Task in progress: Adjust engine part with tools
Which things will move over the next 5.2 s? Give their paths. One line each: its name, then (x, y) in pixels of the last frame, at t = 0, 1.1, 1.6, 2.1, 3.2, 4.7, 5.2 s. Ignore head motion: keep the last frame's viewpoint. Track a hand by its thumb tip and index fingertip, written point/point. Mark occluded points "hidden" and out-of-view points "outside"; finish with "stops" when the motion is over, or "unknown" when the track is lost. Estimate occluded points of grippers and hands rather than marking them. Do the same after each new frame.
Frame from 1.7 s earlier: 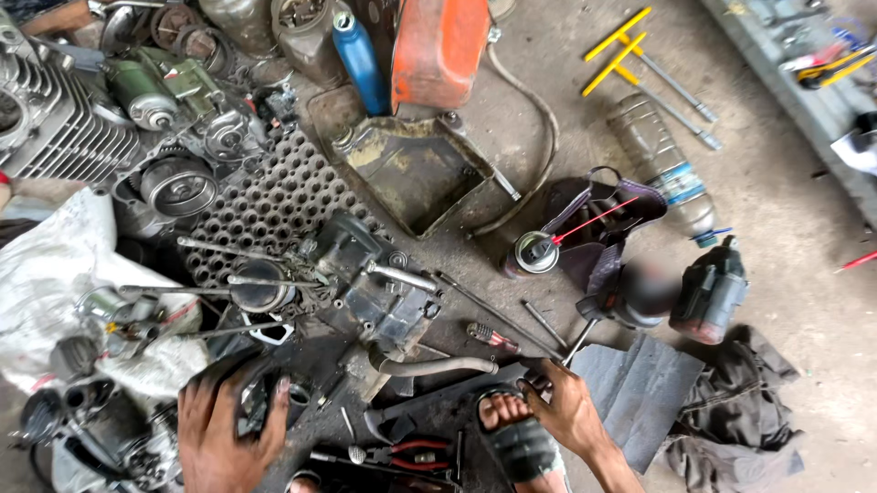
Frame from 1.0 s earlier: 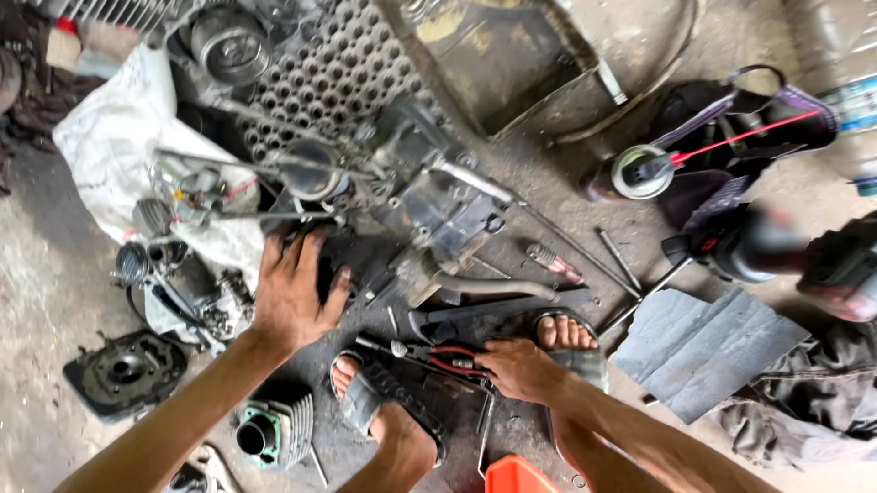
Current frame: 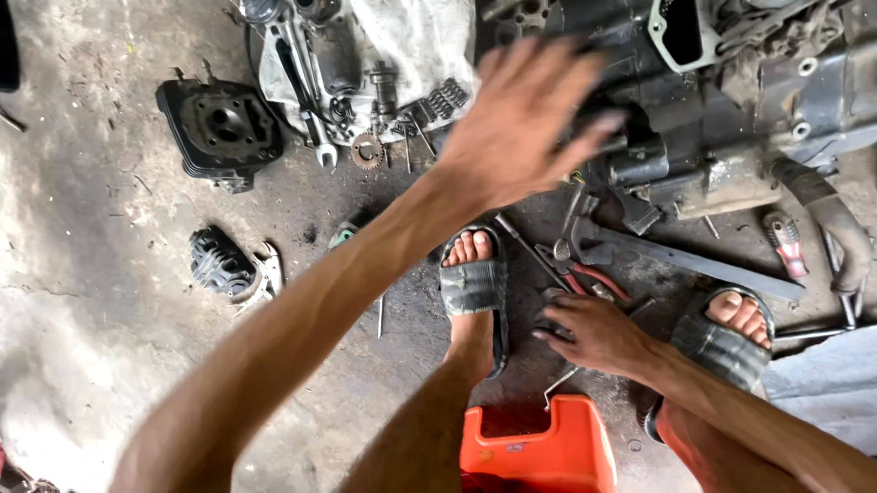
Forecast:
L-shaped metal key: hidden (447, 235) (598, 243) hidden hidden hidden hidden
left hand: (613, 123)/(604, 65) (436, 230)/(436, 234) (560, 220)/(553, 211) (763, 274)/(769, 259) outside outside outside
right hand: (536, 338)/(540, 323) (474, 273)/(467, 260) (615, 275)/(624, 258) outside outside outside outside

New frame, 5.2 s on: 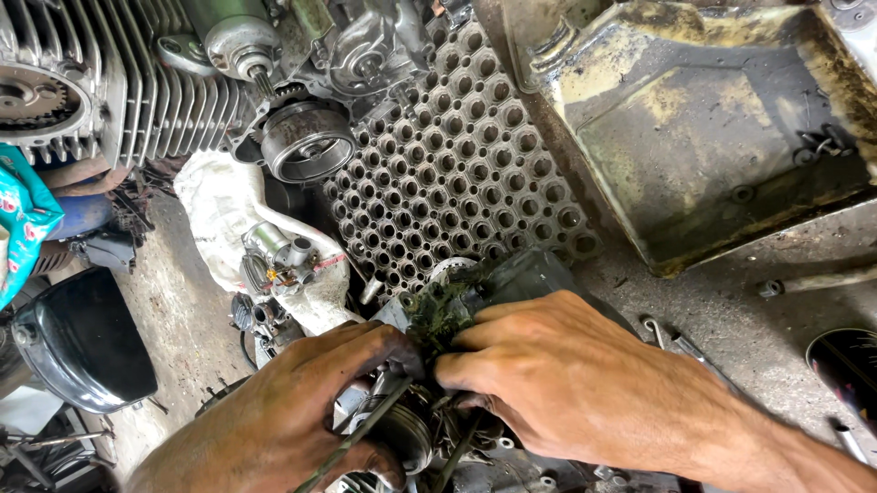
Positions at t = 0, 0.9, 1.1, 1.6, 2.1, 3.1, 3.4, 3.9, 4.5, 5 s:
left hand: (411, 475)/(414, 349) (397, 456)/(402, 339) (398, 443)/(407, 362) (324, 334)/(349, 261) (366, 182)/(387, 191) unknown
right hand: (481, 388)/(452, 390) (487, 390)/(471, 373) (489, 380)/(517, 382) (720, 301)/(727, 268) outside unknown

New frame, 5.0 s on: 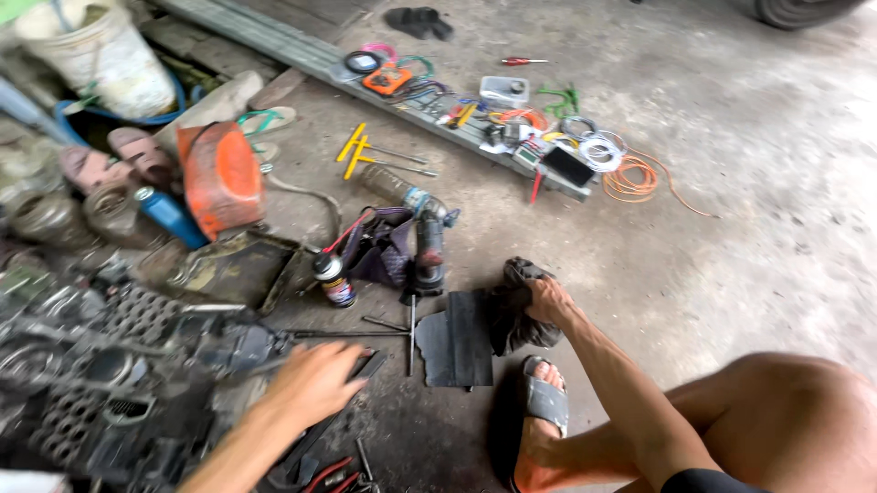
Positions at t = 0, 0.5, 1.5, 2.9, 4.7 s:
dark gray rag: (525, 307) (643, 308) (645, 324) (645, 324) hidden
gray sandpaper sheet: (455, 342) (485, 348) (525, 337) (525, 337) hidden
dark T-handle socket wrench: (356, 334) (356, 334) (356, 334) (398, 319) hidden
left hand: (365, 383)/(361, 354) (465, 372)/(456, 361) (273, 417)/(273, 391) outside/(359, 491) (103, 432)/(105, 432)
right hand: (528, 307)/(527, 291) (634, 319)/(651, 298) (423, 346)/(429, 323) (440, 339)/(439, 324) (170, 289)/(181, 319)

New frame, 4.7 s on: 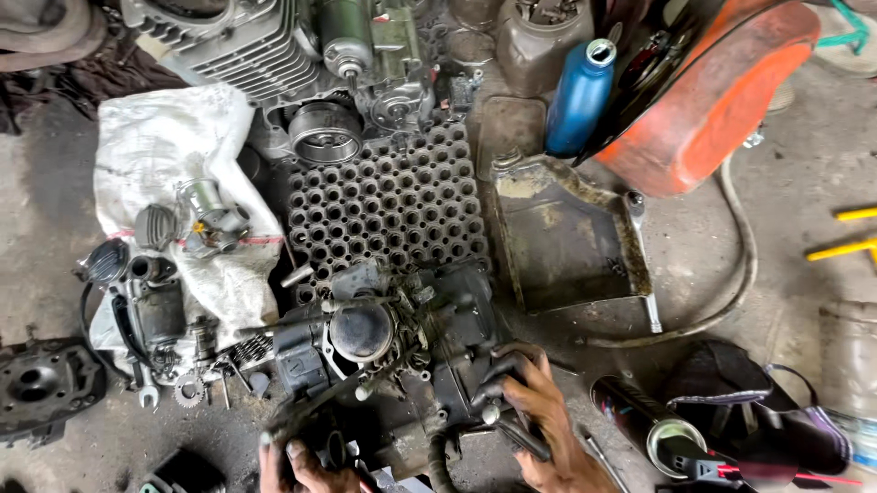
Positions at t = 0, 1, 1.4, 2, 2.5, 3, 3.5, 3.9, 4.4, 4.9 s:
dark engine crankcase with long studs: (397, 370) (417, 378) (414, 395) (438, 413) (443, 402) (429, 378) (430, 387) (415, 382) stops
round metal gear: hidden hidden hidden (483, 371) (439, 303) (462, 284) (469, 278) stops
left hand: (293, 442)/(301, 411) (303, 385)/(323, 388) (304, 410)/(330, 398) (324, 282)/(344, 283) (398, 286)/(394, 251) (409, 267)/(439, 251) (332, 300)/(331, 269) outside/(332, 401) (566, 331)/(537, 260) (532, 323)/(512, 267)
right hand: (518, 422)/(478, 402) (503, 422)/(534, 244) (396, 379)/(391, 314) outside/(446, 459) outside outside/(456, 466) (423, 406)/(437, 368) (547, 364)/(542, 361) (512, 390)/(496, 374) (509, 385)/(502, 371)

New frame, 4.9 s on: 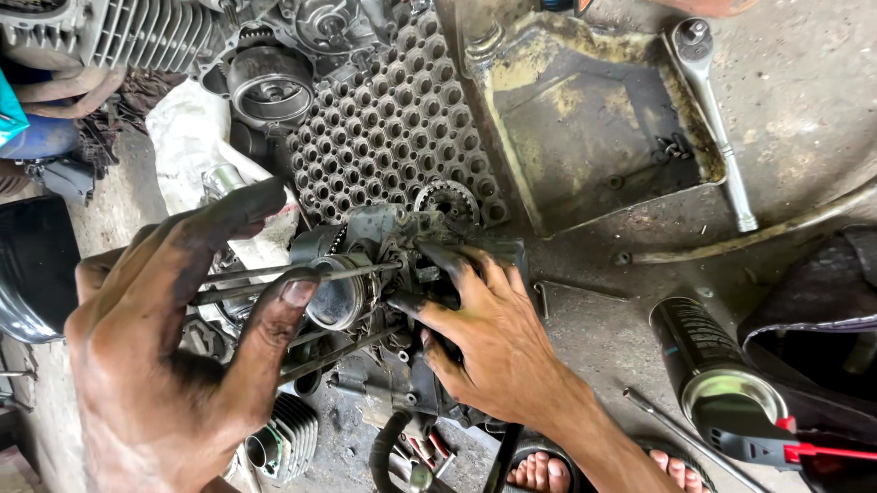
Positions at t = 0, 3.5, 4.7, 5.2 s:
spray can with red straw: (713, 377) (713, 377) outside outside
purple socket bag: (815, 342) (815, 342) outside outside
right hand: (429, 337)/(423, 320) outside outside outside

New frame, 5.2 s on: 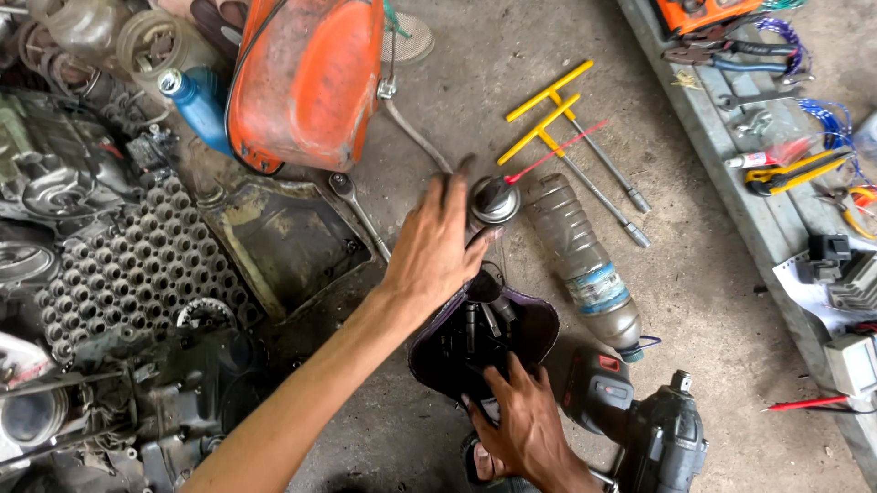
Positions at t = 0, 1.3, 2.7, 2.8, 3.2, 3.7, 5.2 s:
dark engine crankcase with long studs: (164, 404) (164, 404) (164, 404) (164, 404) (164, 404) (164, 404) (89, 483)
purple socket bag: (482, 342) (481, 337) (455, 351) stops
left hand: (495, 232)/(468, 173) (424, 349)/(436, 327) outside outside outside outside outside
right hand: (468, 394)/(483, 379) (469, 437)/(466, 408) (334, 485)/(335, 464) (334, 480)/(334, 461) outside/(299, 454) (310, 471)/(307, 429) (114, 446)/(138, 441)

